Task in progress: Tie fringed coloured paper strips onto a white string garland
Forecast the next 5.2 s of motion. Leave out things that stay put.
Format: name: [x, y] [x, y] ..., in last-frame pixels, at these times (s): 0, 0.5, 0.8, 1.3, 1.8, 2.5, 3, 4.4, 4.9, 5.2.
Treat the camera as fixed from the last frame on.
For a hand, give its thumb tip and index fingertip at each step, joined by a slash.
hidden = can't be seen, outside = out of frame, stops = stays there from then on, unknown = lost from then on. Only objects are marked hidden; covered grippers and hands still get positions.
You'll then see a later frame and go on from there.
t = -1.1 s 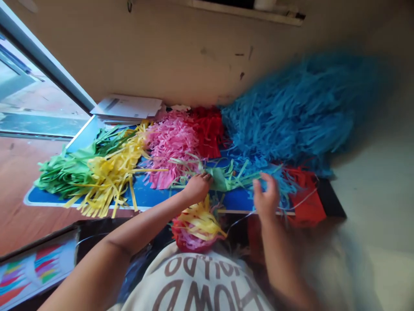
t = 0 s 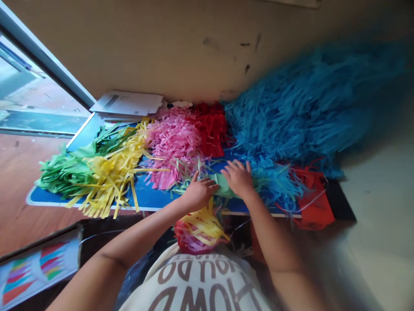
light green fringed paper strip: [222, 182] [218, 183] [216, 181] [217, 179] [216, 181] [216, 181] [219, 181] [222, 164] [229, 165] [216, 176]
left hand: [211, 192]/[220, 187] [206, 191]/[210, 190] [206, 184]/[207, 180] [207, 184]/[209, 187] [208, 180]/[204, 184] [207, 178]/[204, 179] [211, 184]/[213, 184] [203, 165]/[204, 167] [205, 172]/[205, 175] [211, 174]/[211, 179]
right hand: [222, 171]/[223, 169] [232, 191]/[222, 189] [225, 185]/[224, 186] [230, 187]/[223, 188] [226, 180]/[226, 183] [225, 177]/[228, 180] [224, 190]/[223, 189] [238, 168]/[230, 159] [246, 171]/[243, 167] [222, 179]/[217, 176]

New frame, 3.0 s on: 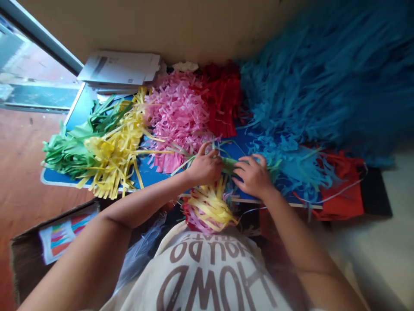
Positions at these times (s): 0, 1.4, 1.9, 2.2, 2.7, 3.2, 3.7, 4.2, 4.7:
light green fringed paper strip: [228, 166] [234, 148] [241, 148] [225, 161] [227, 164] [226, 163] [226, 161] stops
left hand: [219, 169]/[221, 168] [211, 148]/[211, 151] [213, 156]/[213, 159] [219, 159]/[219, 163] [215, 164]/[215, 165] [216, 159]/[213, 162] [216, 157]/[213, 156] [220, 163]/[219, 161] [219, 159]/[218, 160]
right hand: [234, 176]/[233, 175] [253, 153]/[244, 142] [262, 155]/[258, 151] [232, 165]/[227, 161] [239, 166]/[237, 168] [236, 160]/[241, 167] [239, 157]/[241, 156] [230, 160]/[232, 163] [232, 159]/[233, 161]

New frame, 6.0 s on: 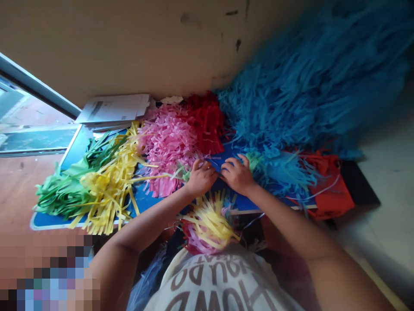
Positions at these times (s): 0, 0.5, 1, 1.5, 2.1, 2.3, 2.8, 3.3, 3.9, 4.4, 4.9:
light green fringed paper strip: [219, 175] [221, 176] [221, 177] [216, 175] [222, 225] [209, 225] [187, 207] [183, 214] [187, 216] [201, 209] [202, 213]
left hand: [216, 174]/[216, 177] [207, 178]/[210, 178] [208, 175]/[207, 176] [213, 180]/[215, 180] [204, 197]/[210, 195] [203, 196]/[205, 194] [186, 183]/[187, 182] [195, 179]/[195, 184] [197, 185]/[200, 185] [209, 185]/[211, 187] [210, 191]/[214, 191]
right hand: [223, 173]/[222, 175] [233, 174]/[234, 177] [233, 173]/[235, 176] [222, 174]/[223, 179] [209, 200]/[214, 196] [208, 195]/[212, 189] [228, 159]/[225, 158] [240, 141]/[238, 139] [244, 140]/[243, 138] [216, 186]/[217, 180] [215, 190]/[221, 188]

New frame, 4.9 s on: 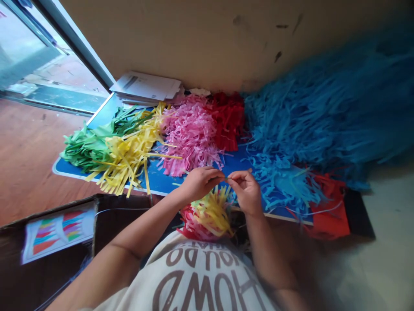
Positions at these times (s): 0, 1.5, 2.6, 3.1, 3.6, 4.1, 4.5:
light green fringed paper strip: [210, 195] hidden [233, 204] [217, 203] [223, 204] [223, 223] [203, 257]
multicoloured tassel garland on white string: [206, 217] [206, 217] [206, 217] [206, 217] [206, 217] [206, 217] [206, 243]
left hand: [222, 178]/[224, 180] [230, 184]/[233, 184] [244, 182]/[235, 179] [228, 177]/[222, 176] [236, 179]/[229, 178] [237, 203]/[239, 201] [243, 246]/[239, 235]
right hand: [227, 179]/[232, 179] [235, 184]/[240, 179] [295, 189]/[292, 191] [242, 187]/[240, 190] [244, 190]/[241, 195] [236, 202]/[236, 197] [214, 237]/[216, 234]

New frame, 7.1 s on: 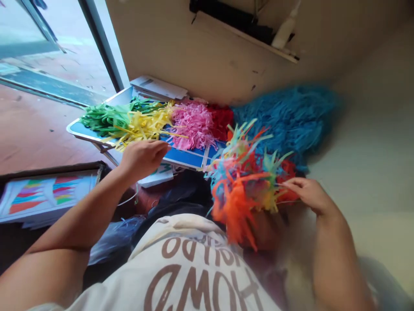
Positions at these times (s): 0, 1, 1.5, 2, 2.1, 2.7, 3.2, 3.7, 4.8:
light green fringed paper strip: [272, 173] [241, 187] [230, 208] [250, 189] [253, 192] [240, 182] [252, 190] [215, 183] [200, 193]
multicoloured tassel garland on white string: [246, 181] [218, 201] [208, 208] [222, 191] [226, 189] [217, 173] [220, 198] [228, 194] [210, 201]
left hand: [165, 149]/[168, 156] [230, 177]/[232, 176] [223, 186]/[220, 189] [210, 159]/[208, 162] [217, 149]/[213, 153] [237, 205]/[232, 203] [239, 179]/[246, 158] [243, 178]/[251, 153] [241, 181]/[238, 180]
right hand: [287, 185]/[289, 189] [240, 169]/[241, 177] [250, 190]/[247, 176] [253, 174]/[252, 179] [251, 170]/[251, 174] [245, 157]/[243, 163] [246, 164]/[246, 170] [243, 168]/[239, 171] [240, 167]/[241, 173]

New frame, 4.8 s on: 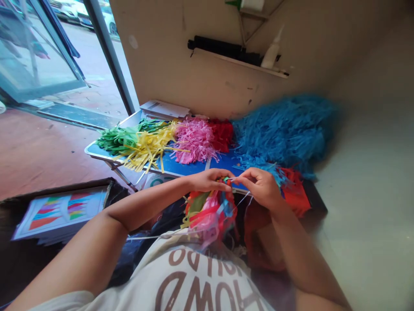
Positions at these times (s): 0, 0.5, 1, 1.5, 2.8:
light green fringed paper strip: [197, 203] [164, 198] [125, 193] hidden [186, 200]
multicoloured tassel garland on white string: [210, 212] [109, 137] [146, 189] [192, 198] [192, 183]
right hand: [235, 176]/[238, 182] [314, 212]/[313, 216] [293, 201]/[284, 188] [188, 191]/[193, 161] [205, 182]/[210, 170]

